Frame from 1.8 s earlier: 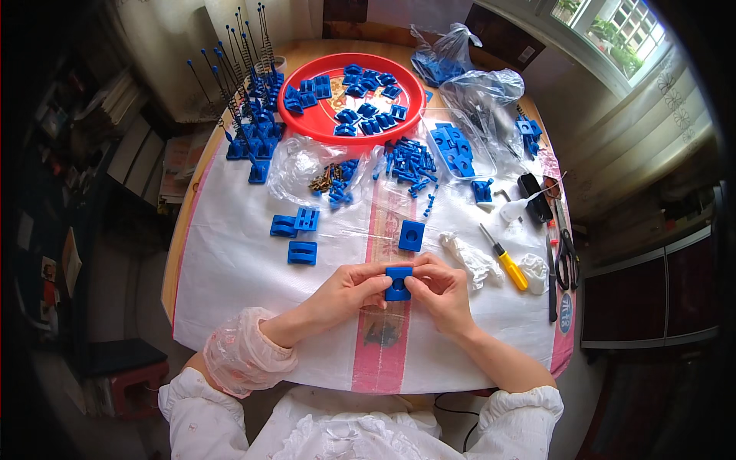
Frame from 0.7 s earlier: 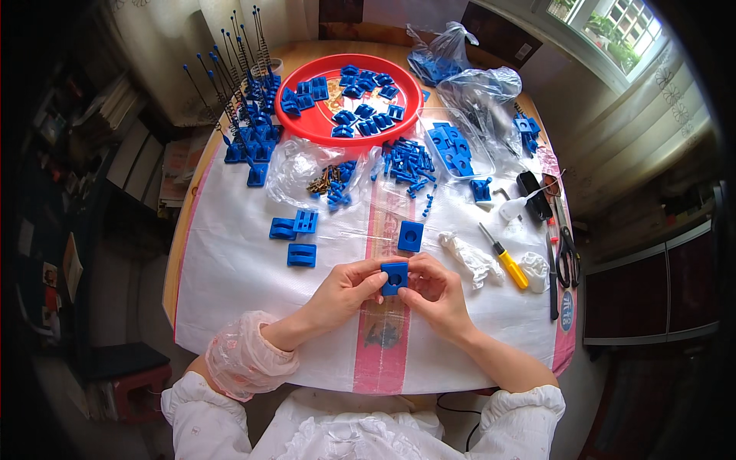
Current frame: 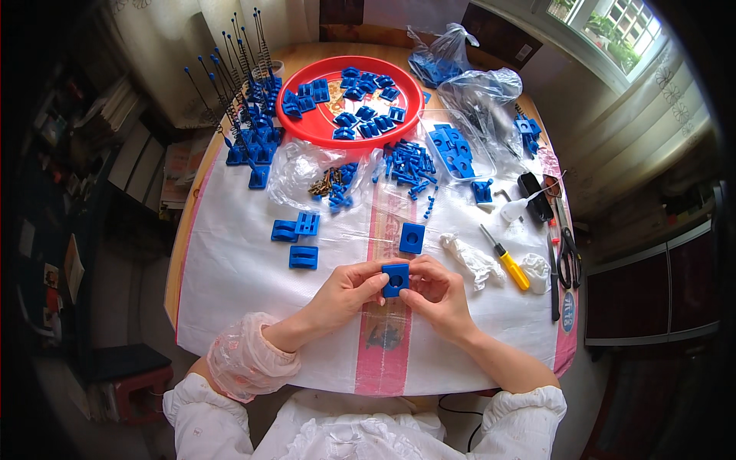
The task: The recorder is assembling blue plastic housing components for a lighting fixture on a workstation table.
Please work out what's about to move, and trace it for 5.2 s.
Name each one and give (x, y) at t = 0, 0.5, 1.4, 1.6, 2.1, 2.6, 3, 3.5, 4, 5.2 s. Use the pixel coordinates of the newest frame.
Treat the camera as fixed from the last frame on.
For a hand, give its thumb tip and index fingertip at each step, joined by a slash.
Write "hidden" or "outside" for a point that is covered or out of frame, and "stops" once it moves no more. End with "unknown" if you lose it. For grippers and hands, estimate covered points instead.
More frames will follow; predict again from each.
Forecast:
left hand: (386, 277)/(403, 263) (387, 277)/(404, 264) (387, 277)/(404, 265) (387, 277)/(404, 265) (387, 276)/(404, 265) (388, 279)/(404, 265) (388, 282)/(404, 266) (388, 282)/(405, 267) (389, 281)/(406, 266) (391, 297)/(407, 267)

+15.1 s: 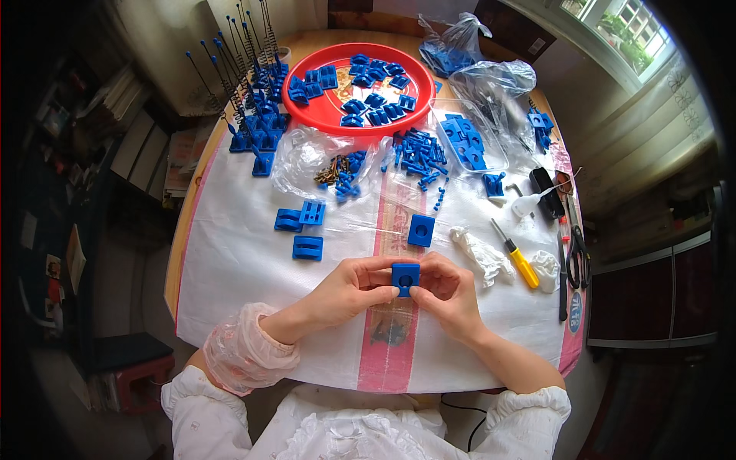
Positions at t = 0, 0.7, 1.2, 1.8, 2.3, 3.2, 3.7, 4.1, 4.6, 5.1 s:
blue square housing with round recess: (405, 279) (404, 279) (406, 281) (407, 285) (406, 286) (454, 256) (406, 251) (384, 220) stops
blue ribbed slotted bracket: (307, 247) (307, 247) (307, 247) (307, 247) (307, 247) (308, 249) (314, 252) (362, 265) stops
left hand: (397, 293)/(416, 262) (398, 292)/(410, 256) (397, 294)/(407, 252) (396, 298)/(407, 255) (394, 296)/(404, 255) (309, 252)/(308, 229) (314, 263)/(310, 241) (362, 270)/(361, 261) (362, 259)/(363, 260) (360, 256)/(356, 241)
right hand: (413, 291)/(410, 276) (413, 291)/(409, 274) (404, 299)/(415, 250) (405, 305)/(412, 265) (408, 301)/(413, 270) (452, 274)/(463, 241) (409, 266)/(412, 237) (386, 236)/(391, 206) (391, 234)/(393, 193) (489, 152)/(489, 147)

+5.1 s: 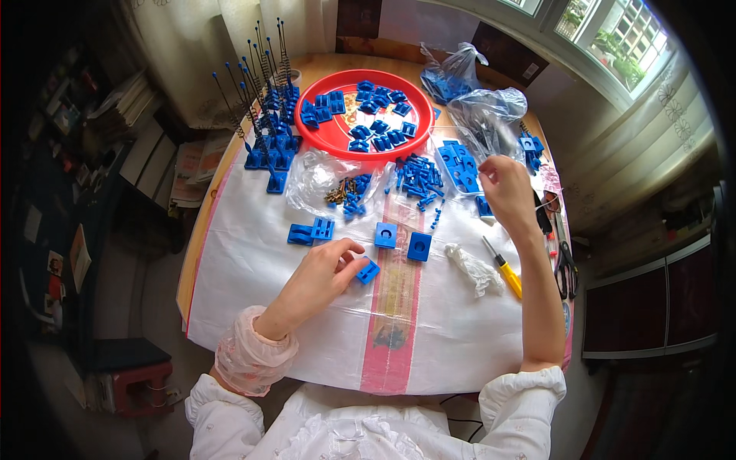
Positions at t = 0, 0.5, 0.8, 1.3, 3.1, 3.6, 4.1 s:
thin blue square plate with hole: hidden hidden (472, 170) (424, 271) (396, 286) (396, 292) (397, 286)
left hand: (366, 268)/(362, 255) (372, 281)/(360, 244) (371, 282)/(352, 237) (369, 280)/(357, 257) (389, 263)/(414, 269) (392, 274)/(398, 286) (391, 272)/(414, 268)
right hand: (482, 176)/(483, 172) (474, 178)/(475, 174) (468, 175)/(479, 170) (423, 288)/(436, 270) outside unknown

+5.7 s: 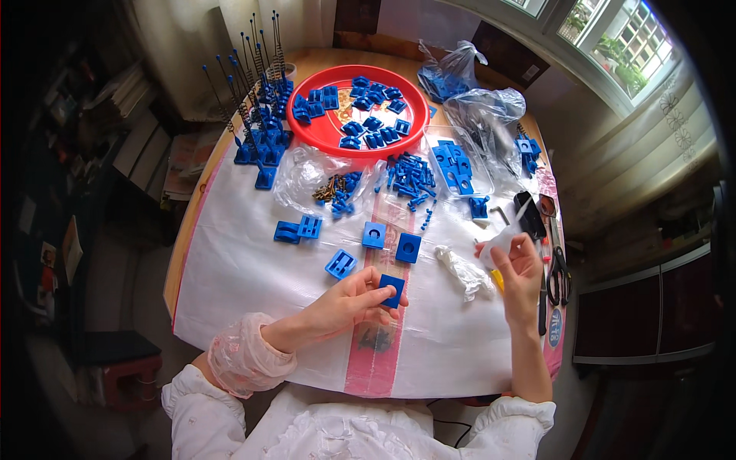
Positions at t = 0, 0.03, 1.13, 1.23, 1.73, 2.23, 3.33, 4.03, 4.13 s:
thin blue square plate with hole: (390, 291) (390, 292) (388, 285) (389, 286) (395, 315) (404, 292) (410, 292) (394, 286) (394, 286)
small white glue bottle: (500, 246) (495, 251) (479, 262) (481, 262) (480, 261) (477, 260) (488, 255) stops
left hand: (391, 289)/(388, 289) (391, 291)/(387, 291) (385, 293)/(389, 285) (386, 304)/(386, 292) (394, 338)/(406, 311) (390, 303)/(398, 292) (406, 295)/(403, 284) (393, 278)/(387, 281) (392, 280)/(387, 283)
right hand: (493, 249)/(500, 245) (490, 252)/(496, 248) (488, 261)/(476, 256) (489, 261)/(477, 255) (490, 262)/(479, 252) (489, 257)/(478, 249) (498, 256)/(489, 246) stops

